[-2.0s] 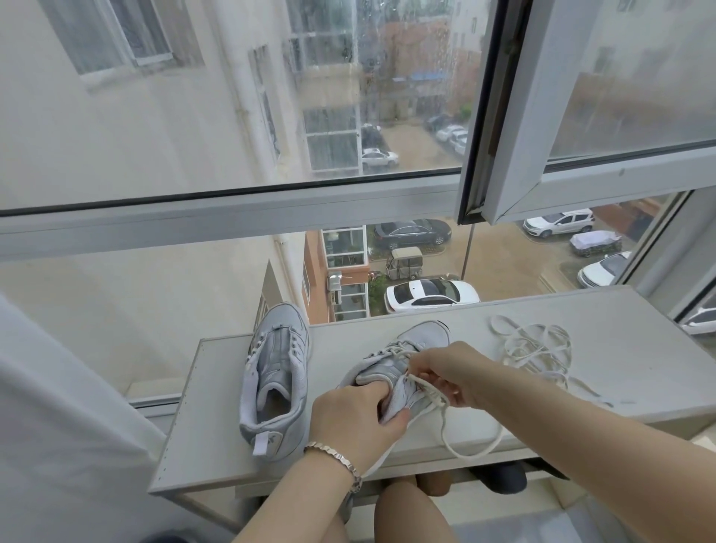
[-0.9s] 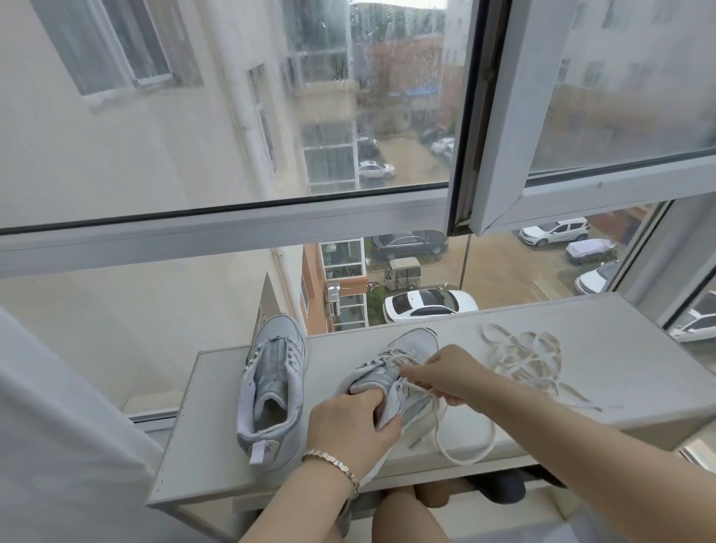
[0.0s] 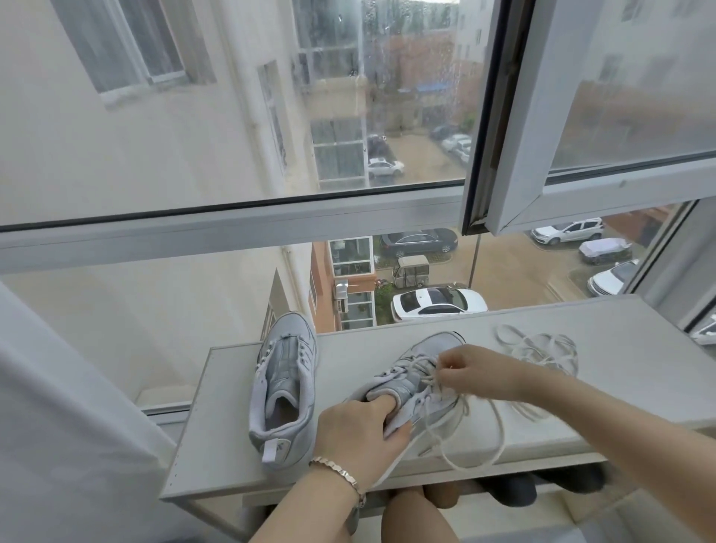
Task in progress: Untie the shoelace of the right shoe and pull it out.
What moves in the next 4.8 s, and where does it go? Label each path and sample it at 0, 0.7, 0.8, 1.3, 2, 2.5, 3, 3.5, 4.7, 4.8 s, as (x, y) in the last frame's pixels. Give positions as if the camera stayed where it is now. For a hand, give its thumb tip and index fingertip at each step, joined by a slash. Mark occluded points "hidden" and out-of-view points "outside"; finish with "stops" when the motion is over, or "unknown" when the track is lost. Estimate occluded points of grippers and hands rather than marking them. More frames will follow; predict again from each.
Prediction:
white and grey sneaker: (405, 394) (407, 392) (407, 390) (407, 391) (403, 390) (404, 389) (409, 396) (399, 408) (400, 413) (401, 415)
white shoelace: (436, 401) (440, 381) (437, 379) (445, 380) (419, 373) (423, 370) (416, 365) (408, 364) (410, 374) (409, 375)
left hand: (415, 408)/(392, 404) (420, 420)/(389, 421) (416, 399)/(393, 403) (415, 402)/(390, 408) (416, 404)/(386, 413) (416, 415)/(386, 423) (404, 373)/(386, 384) (382, 351)/(380, 362) (374, 353)/(368, 365) (374, 354)/(369, 366)
right hand: (435, 375)/(449, 385) (456, 341)/(487, 342) (455, 327)/(491, 337) (497, 326)/(529, 341) (418, 374)/(415, 367) (420, 362)/(440, 376) (425, 356)/(423, 342) (406, 366)/(408, 368) (418, 378)/(408, 378) (418, 375)/(408, 378)

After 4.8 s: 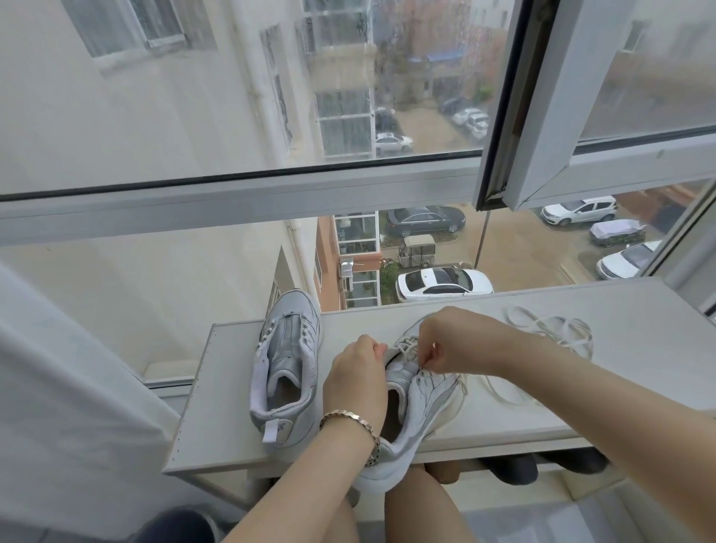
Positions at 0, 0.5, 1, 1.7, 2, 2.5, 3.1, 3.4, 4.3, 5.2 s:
white and grey sneaker: (406, 397) (407, 397) (407, 397) (410, 401) (409, 403) (396, 395) (389, 403) stops
white shoelace: (415, 357) (421, 354) (417, 356) (437, 359) (423, 356) (431, 350) (438, 362) (442, 362) (411, 362) (464, 396)
left hand: (379, 335)/(373, 347) (380, 333)/(374, 345) (381, 334)/(374, 344) (394, 348)/(387, 354) (393, 357)/(392, 369) (345, 367)/(355, 378) (343, 365)/(355, 373) (354, 367)/(364, 387) (352, 367)/(362, 387) (349, 362)/(361, 375)
right hand: (425, 358)/(414, 361) (437, 366)/(443, 369) (418, 363)/(416, 367) (453, 365)/(457, 366) (414, 353)/(432, 379) (439, 351)/(441, 365) (477, 325)/(485, 361) (519, 339)/(523, 342) (413, 372)/(411, 369) (501, 304)/(502, 320)

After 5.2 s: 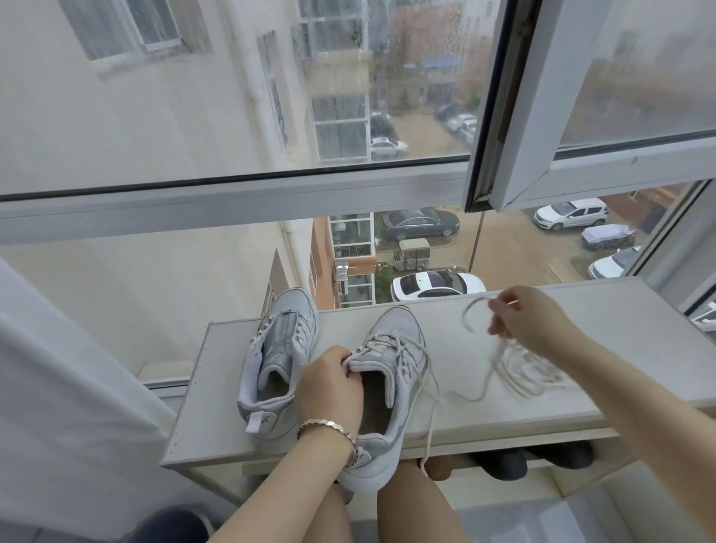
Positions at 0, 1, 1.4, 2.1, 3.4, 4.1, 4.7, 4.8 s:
white and grey sneaker: (384, 394) (393, 385) (407, 387) (405, 390) (396, 365) (397, 369) (406, 384) (406, 381)
white shoelace: (453, 390) (378, 332) (354, 335) (391, 338) (368, 316) (359, 328) (366, 332) (363, 334)
left hand: (343, 357)/(354, 369) (353, 319)/(345, 329) (278, 259)/(273, 295) (386, 341)/(372, 346) (356, 314)/(341, 306) (348, 316)/(342, 308) (346, 305)/(337, 313) (343, 298)/(330, 305)
right hand: (488, 301)/(489, 317) (419, 347)/(417, 332) (424, 346)/(422, 324) (413, 354)/(419, 354) (417, 349)/(419, 345) (429, 355)/(429, 350) (438, 369)/(439, 363) (434, 366)/(435, 362)

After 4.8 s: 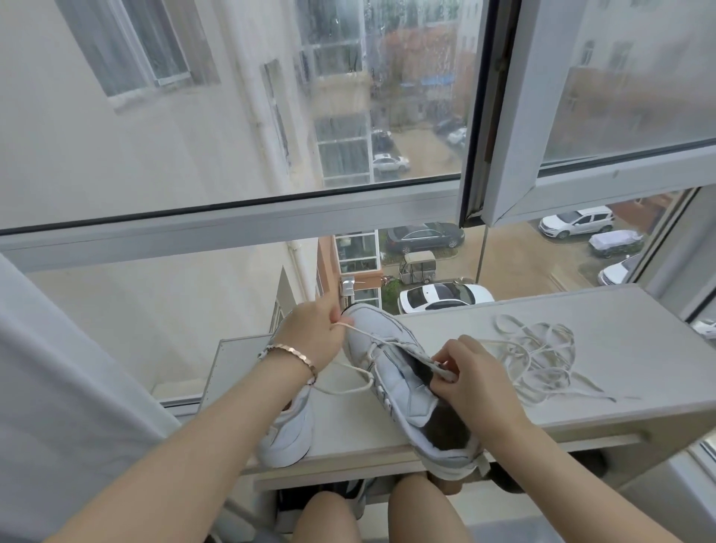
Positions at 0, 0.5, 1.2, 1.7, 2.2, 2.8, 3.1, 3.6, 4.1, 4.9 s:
white and grey sneaker: (409, 392) (418, 397) (429, 399) (446, 399) (445, 404) (441, 407) (441, 407) (418, 402) (403, 396) (401, 406)
white shoelace: (367, 347) (366, 350) (368, 357) (390, 350) (406, 366) (404, 370) (393, 372) (395, 357) (394, 353) (423, 363)
left hand: (346, 313)/(334, 320) (321, 303)/(319, 308) (313, 275)/(299, 326) (339, 335)/(351, 301) (393, 373)/(397, 370) (395, 364)/(396, 365) (377, 339)/(373, 344) (373, 330)/(361, 324) (430, 379)/(410, 371) (405, 405)/(405, 398)
right hand: (436, 377)/(437, 372) (442, 377)/(444, 371) (456, 377)/(459, 373) (469, 375)/(468, 369) (466, 381)/(464, 373) (462, 382)/(458, 373) (461, 385)/(457, 377) (439, 382)/(443, 381) (409, 355)/(418, 376) (430, 353)/(440, 344)

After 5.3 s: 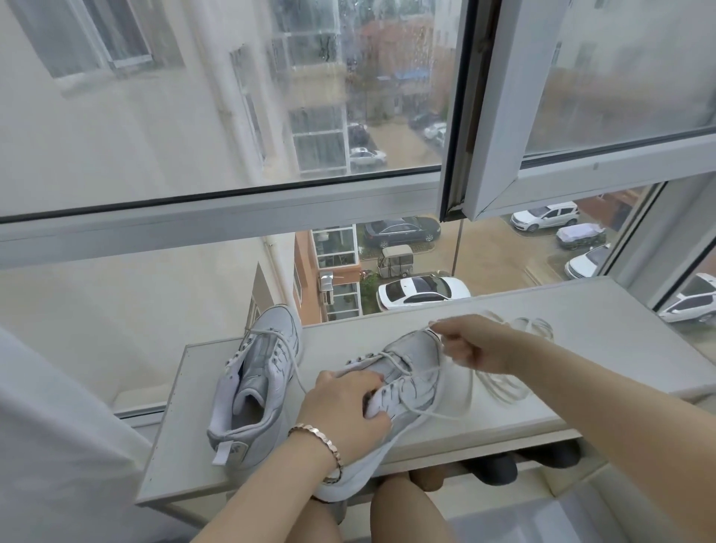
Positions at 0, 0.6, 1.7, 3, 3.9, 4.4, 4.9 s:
white shoelace: (423, 373) (400, 373) (403, 370) (399, 363) (413, 363) (409, 362) (420, 388)
right hand: (431, 333)/(442, 332) (407, 379)/(404, 372) (406, 361)/(404, 356) (405, 366)/(406, 371) (401, 345)/(419, 354) (411, 328)/(411, 346) (425, 331)/(429, 329)

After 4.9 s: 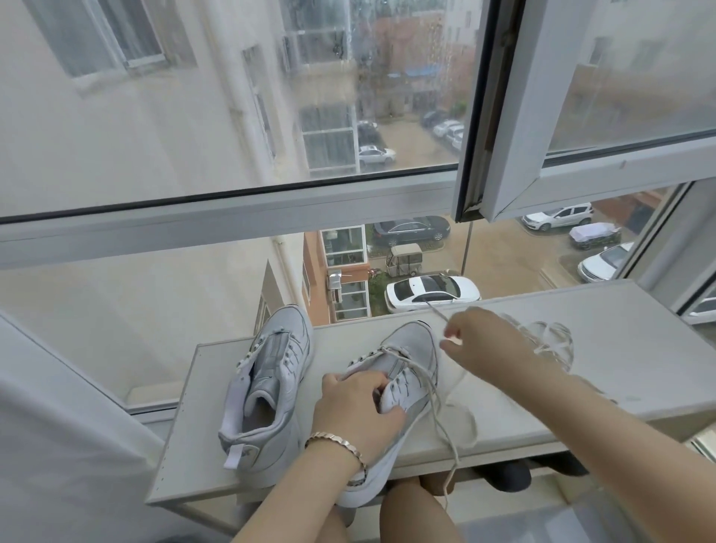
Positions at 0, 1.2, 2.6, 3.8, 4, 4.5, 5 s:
white and grey sneaker: (393, 403) (395, 411) (401, 410) (403, 413) (401, 413) (405, 407) (405, 413)
white shoelace: (434, 392) (432, 391) (442, 401) (446, 412) (442, 407) (447, 409) (452, 415)
left hand: (397, 403)/(398, 389) (401, 415)/(409, 399) (402, 414)/(409, 408) (403, 412)/(408, 409) (406, 413)/(410, 407) (406, 409)/(414, 403) (412, 363)/(401, 369)
right hand: (439, 333)/(443, 332) (449, 345)/(445, 332) (429, 330)/(428, 334) (413, 342)/(405, 331) (408, 355)/(406, 349) (418, 325)/(419, 328) (423, 334)/(412, 337)

